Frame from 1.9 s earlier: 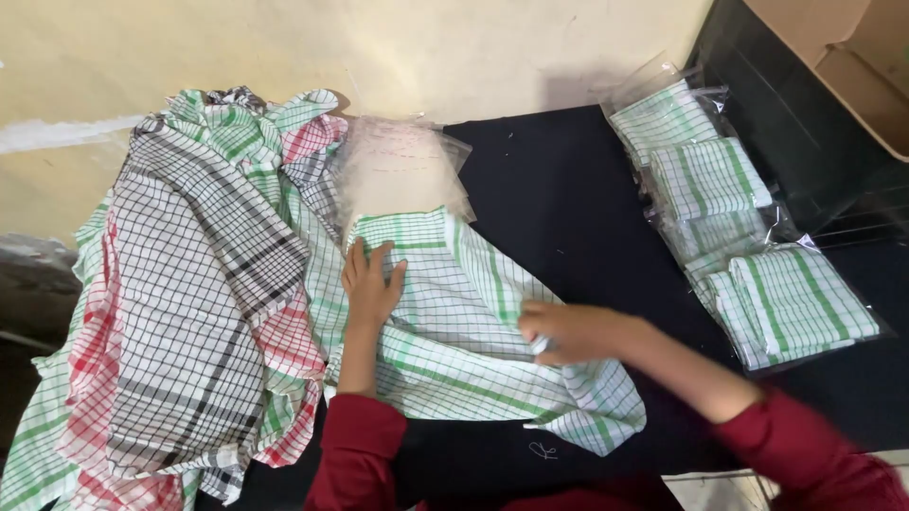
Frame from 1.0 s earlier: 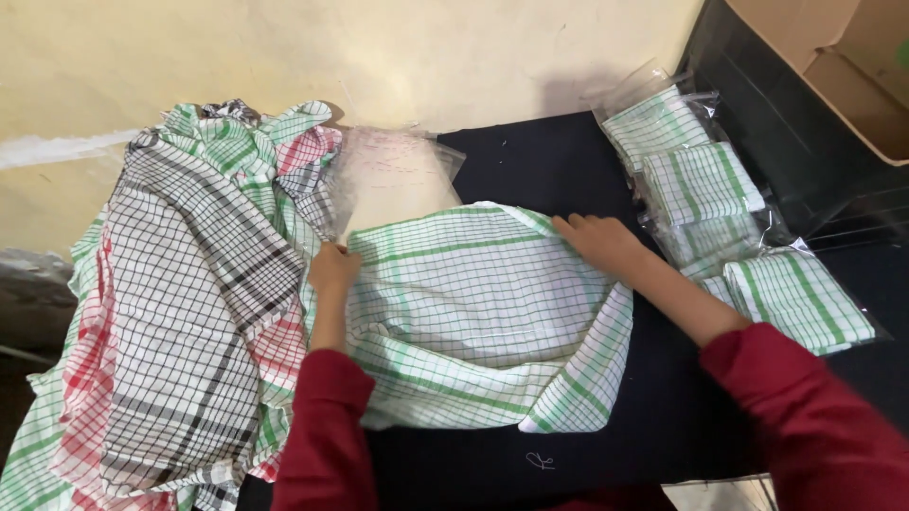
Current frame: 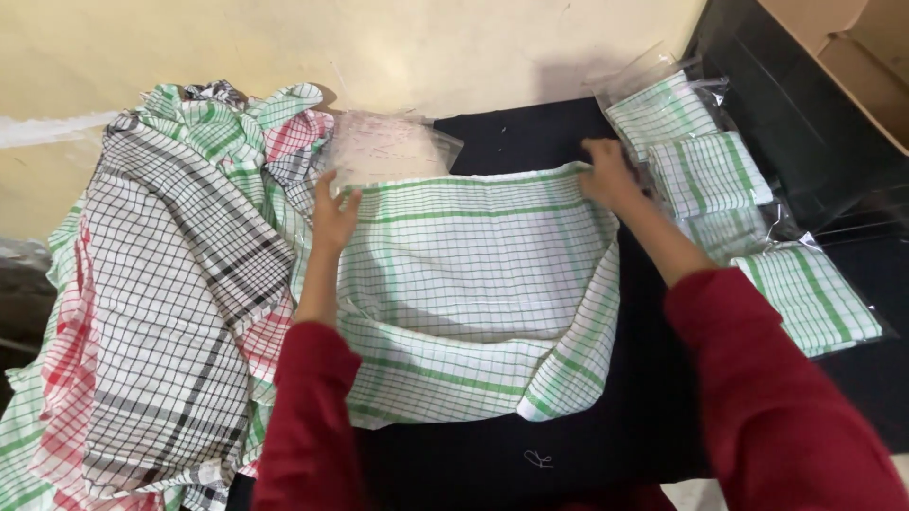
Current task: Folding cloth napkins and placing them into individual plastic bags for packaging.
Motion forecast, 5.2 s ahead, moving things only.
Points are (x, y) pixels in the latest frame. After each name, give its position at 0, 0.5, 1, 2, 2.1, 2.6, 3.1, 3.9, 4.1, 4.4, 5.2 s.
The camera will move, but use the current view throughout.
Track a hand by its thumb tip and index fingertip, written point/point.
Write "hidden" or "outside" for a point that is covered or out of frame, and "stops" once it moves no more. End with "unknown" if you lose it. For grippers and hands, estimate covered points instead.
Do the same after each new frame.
green and white checked napkin: (476, 295) (472, 298) (488, 310) (495, 328) (495, 328) (494, 325) (497, 330) (501, 331) (502, 332) (501, 331) (494, 331)
left hand: (357, 188)/(334, 170) (334, 388)/(305, 384) (318, 429)/(315, 440) (317, 463)/(299, 432) (389, 424)/(391, 387) (389, 423)/(349, 383) (508, 366)/(488, 311) (409, 321)/(375, 295) (484, 276)/(465, 242) (457, 263)/(438, 231) (473, 230)/(460, 205)
right hand: (582, 176)/(585, 143) (552, 382)/(548, 364) (684, 411)/(668, 397) (672, 391)/(644, 384) (582, 386)/(561, 365) (606, 385)/(618, 326) (526, 329)/(525, 281) (583, 288)/(593, 251) (496, 274)/(486, 237) (518, 246)/(513, 213) (488, 229)/(482, 201)

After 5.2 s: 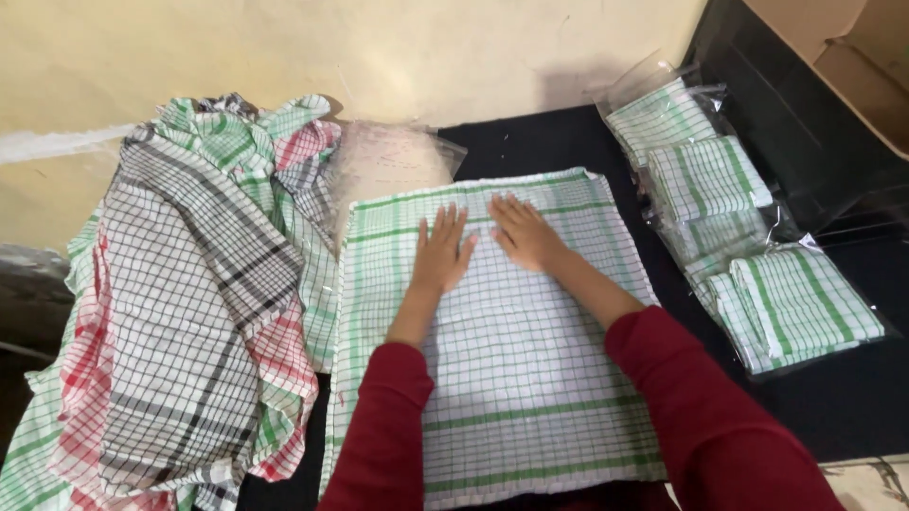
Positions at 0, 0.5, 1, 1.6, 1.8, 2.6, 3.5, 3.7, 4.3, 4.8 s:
green and white checked napkin: (500, 335) (504, 329) (505, 329) (502, 327) (503, 325) (496, 297) (502, 361) (502, 363) stops
left hand: (478, 235)/(465, 211) (401, 223)/(382, 206) (362, 225)/(355, 212) (359, 217)/(343, 196) (348, 211)/(338, 203) (331, 217)/(319, 215) (326, 473)/(333, 454) (327, 474)/(336, 461) (509, 324)/(489, 285) (409, 332)/(377, 300)
right hand: (492, 234)/(486, 207) (560, 193)/(564, 172) (586, 185)/(581, 166) (590, 175)/(590, 170) (588, 160)/(585, 159) (609, 152)/(606, 146) (722, 443)/(674, 399) (729, 445)/(674, 408) (503, 327)/(495, 285) (594, 301)/(602, 262)

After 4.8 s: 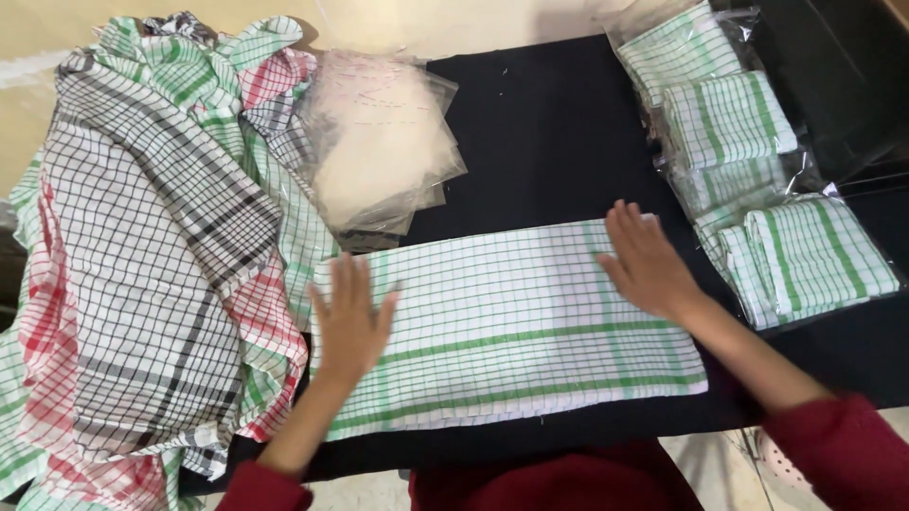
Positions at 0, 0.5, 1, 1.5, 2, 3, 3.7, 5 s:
left hand: (400, 292)/(365, 258) (503, 343)/(477, 287) (410, 353)/(388, 305) (374, 333)/(333, 312) (362, 278)/(359, 248) (302, 368)/(308, 365) (309, 417)/(320, 403) (392, 349)/(361, 295)
right hand: (597, 259)/(607, 217) (503, 341)/(507, 282) (577, 324)/(584, 275) (621, 300)/(627, 257) (620, 235)/(614, 216) (696, 327)/(676, 312) (723, 367)/(680, 344) (611, 310)/(619, 258)

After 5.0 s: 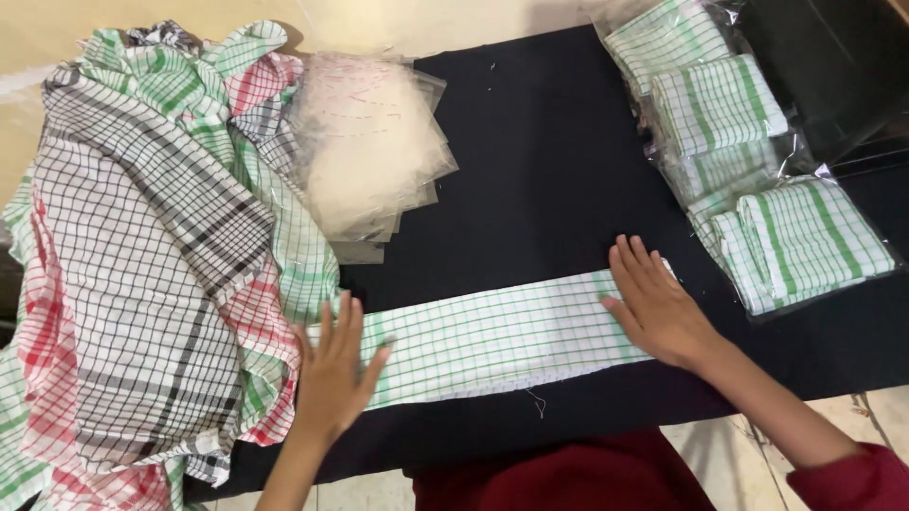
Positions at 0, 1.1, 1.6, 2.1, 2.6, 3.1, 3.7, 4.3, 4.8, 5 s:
green and white checked napkin: (500, 338) (501, 339) (487, 294) (487, 296) (515, 261) (522, 254) (518, 257) (520, 259) (518, 278) (507, 290)
left hand: (388, 349)/(355, 296) (315, 376)/(301, 345) (391, 413)/(367, 396) (389, 414)/(368, 395) (443, 338)/(417, 310) (458, 347)/(442, 314) (482, 352)/(447, 302) (450, 326)/(440, 310) (458, 353)/(478, 348) (453, 370)/(483, 371)
right hand: (605, 301)/(612, 249) (660, 273)/(647, 223) (484, 227)/(461, 191) (427, 337)/(401, 302) (463, 267)/(417, 279) (466, 302)/(450, 257) (454, 360)/(434, 296) (467, 338)/(448, 283) (523, 435)/(475, 331) (506, 395)/(476, 346)

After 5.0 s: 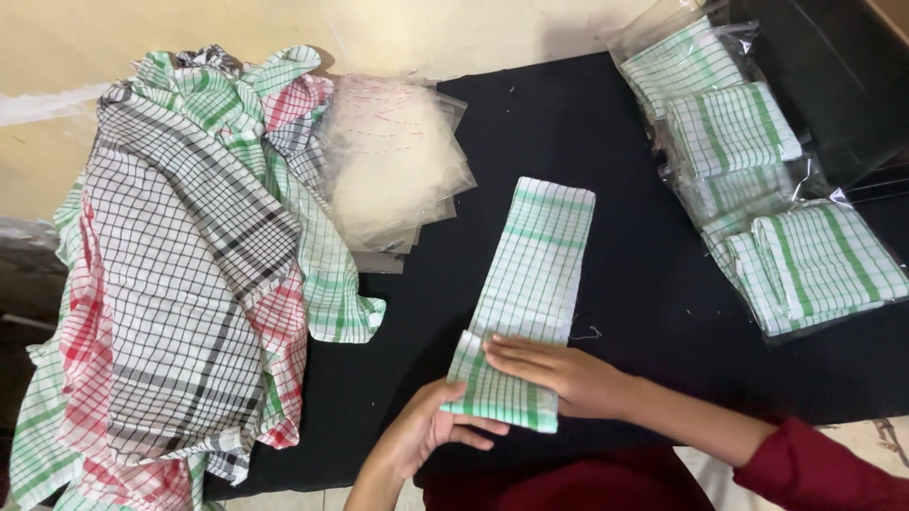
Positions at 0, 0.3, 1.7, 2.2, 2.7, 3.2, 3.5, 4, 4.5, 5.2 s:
green and white checked napkin: (523, 305) (537, 270) (542, 263) (539, 264) (537, 273) (541, 237) (540, 240) (544, 239) (541, 234) (536, 242)
left hand: (469, 381)/(497, 385) (447, 284)/(489, 325) (528, 308)/(525, 268) (494, 288)/(481, 297) (497, 287)/(491, 276) (468, 260)/(469, 257) (489, 265)/(486, 252) (506, 214)/(500, 215) (495, 214)/(490, 205) (538, 239)/(526, 204)
right hand: (519, 409)/(491, 359) (534, 291)/(526, 290) (542, 328)/(533, 268) (588, 287)/(548, 261) (564, 347)/(533, 282) (559, 235)/(555, 243) (552, 233)/(556, 244) (566, 224)/(565, 236) (570, 219)/(578, 207) (541, 244)/(553, 206)

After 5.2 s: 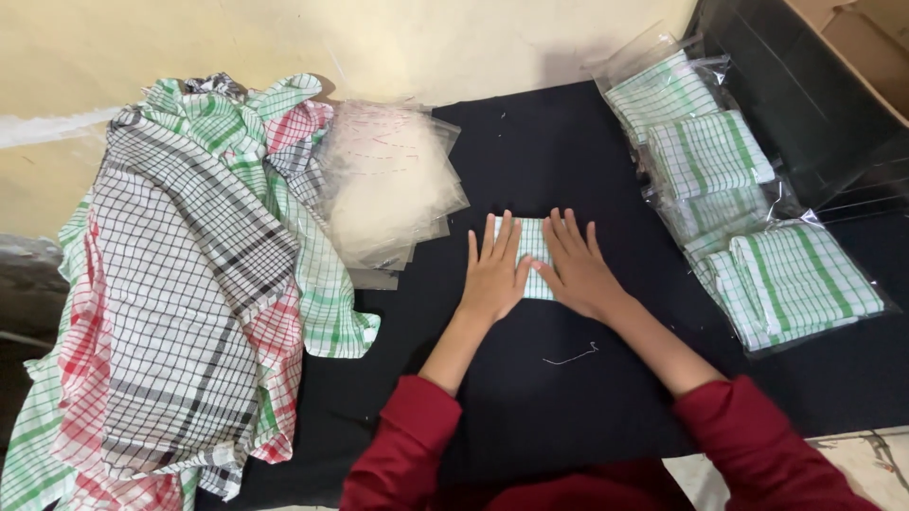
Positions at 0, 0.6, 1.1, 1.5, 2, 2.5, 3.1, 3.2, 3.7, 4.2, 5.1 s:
green and white checked napkin: (527, 258) (530, 257) (530, 257) (530, 257) (530, 257) (530, 257) (530, 257) (530, 257) (530, 257) (533, 256) (548, 254)
clear plastic bag: hidden hidden (390, 198) (395, 192) (595, 191) (590, 232) (550, 246) (553, 243) (528, 259) (506, 288) (498, 304)
left hand: (530, 256)/(518, 223) (477, 238)/(470, 214) (388, 246)/(386, 245) (372, 225)/(368, 224) (540, 242)/(545, 231) (482, 230)/(542, 242) (509, 238)/(471, 208) (521, 246)/(514, 237) (504, 239)/(524, 227) (494, 282)/(522, 255) (491, 263)/(500, 259)
right hand: (532, 261)/(543, 225) (557, 244)/(559, 212) (563, 241)/(559, 215) (566, 239)/(559, 215) (583, 223)/(579, 195) (584, 241)/(582, 241) (576, 241)/(568, 228) (584, 235)/(570, 224) (675, 210)/(585, 216) (567, 235)/(556, 219) (540, 249)/(541, 231)

